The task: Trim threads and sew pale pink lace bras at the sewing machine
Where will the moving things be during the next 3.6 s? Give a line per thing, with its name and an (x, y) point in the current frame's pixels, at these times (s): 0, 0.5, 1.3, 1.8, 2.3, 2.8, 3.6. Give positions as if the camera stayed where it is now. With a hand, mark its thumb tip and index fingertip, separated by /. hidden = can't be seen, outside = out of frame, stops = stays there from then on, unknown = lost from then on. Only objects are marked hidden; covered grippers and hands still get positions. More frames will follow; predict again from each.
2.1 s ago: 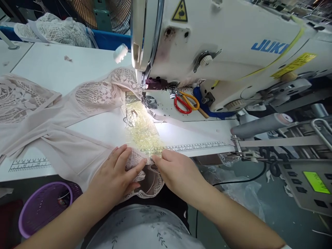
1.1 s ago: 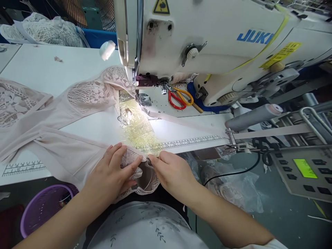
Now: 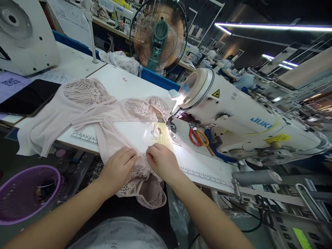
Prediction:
pale pink lace bra: (137, 173) (136, 174) (137, 177) (140, 180) (136, 185) (139, 188) (149, 182)
left hand: (132, 161)/(139, 157) (129, 161)/(136, 155) (132, 161)/(139, 155) (126, 161)/(138, 156) (128, 158)/(136, 153) (131, 159)/(137, 152) (149, 158)/(156, 154)
right hand: (148, 152)/(147, 157) (143, 153)/(140, 154) (149, 150)/(150, 154) (235, 160)/(230, 164) outside (166, 190)/(164, 191) (219, 199)/(210, 193)

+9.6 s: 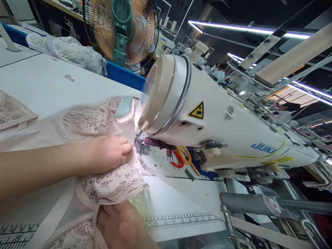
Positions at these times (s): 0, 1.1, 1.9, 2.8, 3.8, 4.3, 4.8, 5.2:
pale pink lace bra: (101, 194) (91, 189) (88, 199) (91, 175) (97, 141) (84, 132) stops
pale pink lace bra: (11, 112) (11, 112) (11, 112) (11, 112) (11, 112) outside hidden hidden
right hand: outside/(95, 177) (136, 210)/(127, 193) (145, 191)/(134, 177) (145, 185)/(136, 156) (131, 189)/(123, 178) (123, 192)/(114, 183) (105, 216)/(102, 203) unknown

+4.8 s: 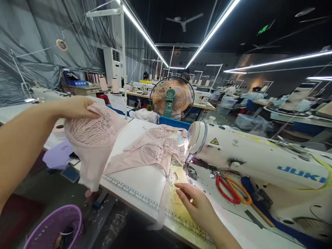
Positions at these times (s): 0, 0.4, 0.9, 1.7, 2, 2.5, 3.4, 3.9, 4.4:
pale pink lace bra: (93, 135) (138, 177) (153, 194) outside outside outside (151, 209) (138, 193) (135, 187)
left hand: (101, 116)/(100, 115) (134, 145)/(134, 135) (150, 185)/(146, 171) (162, 227)/(171, 197) (171, 218)/(165, 217) (175, 221)/(168, 214) (131, 161)/(127, 157) unknown
right hand: (177, 188)/(172, 187) (165, 227)/(180, 216) (202, 246)/outside outside outside outside outside/(212, 242) outside (201, 240)/(206, 243)

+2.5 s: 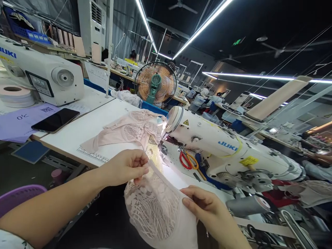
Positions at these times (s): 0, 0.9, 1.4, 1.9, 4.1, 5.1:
pale pink lace bra: (158, 207) (141, 170) (129, 160) (126, 156) (156, 197) (164, 215)
left hand: (151, 172)/(145, 170) (115, 132)/(111, 129) unknown
right hand: (182, 198)/(176, 196) (182, 186)/(172, 186) (178, 192)/(181, 193) (165, 188)/(167, 190) (160, 153)/(156, 147) (169, 239)/(172, 242)

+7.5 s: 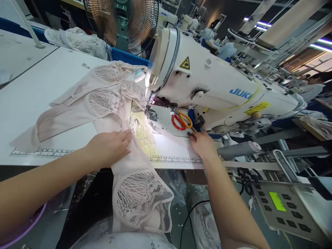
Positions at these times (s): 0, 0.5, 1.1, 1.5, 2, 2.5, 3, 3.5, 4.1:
pale pink lace bra: (137, 190) (137, 190) (136, 189) (133, 183) (131, 183) (131, 184) (133, 184) (133, 182) (135, 187)
small gray metal blade: (190, 134) (189, 135) (137, 150) (128, 128) (127, 131) (133, 135) (140, 143) (133, 135) (141, 151)
left hand: (129, 150)/(129, 140) (131, 155)/(132, 140) (126, 155)/(128, 140) (125, 152)/(127, 138) (126, 152)/(127, 138) (126, 152)/(128, 137) (125, 153)/(128, 138) (126, 152)/(129, 137) (122, 153)/(128, 142)
right hand: (193, 136)/(191, 135) (189, 134)/(193, 135) (136, 154)/(138, 155) (132, 132)/(128, 133) (130, 135)/(129, 136) (137, 141)/(135, 141) (144, 148)/(141, 149) (137, 143)/(134, 141) (144, 153)/(139, 153)

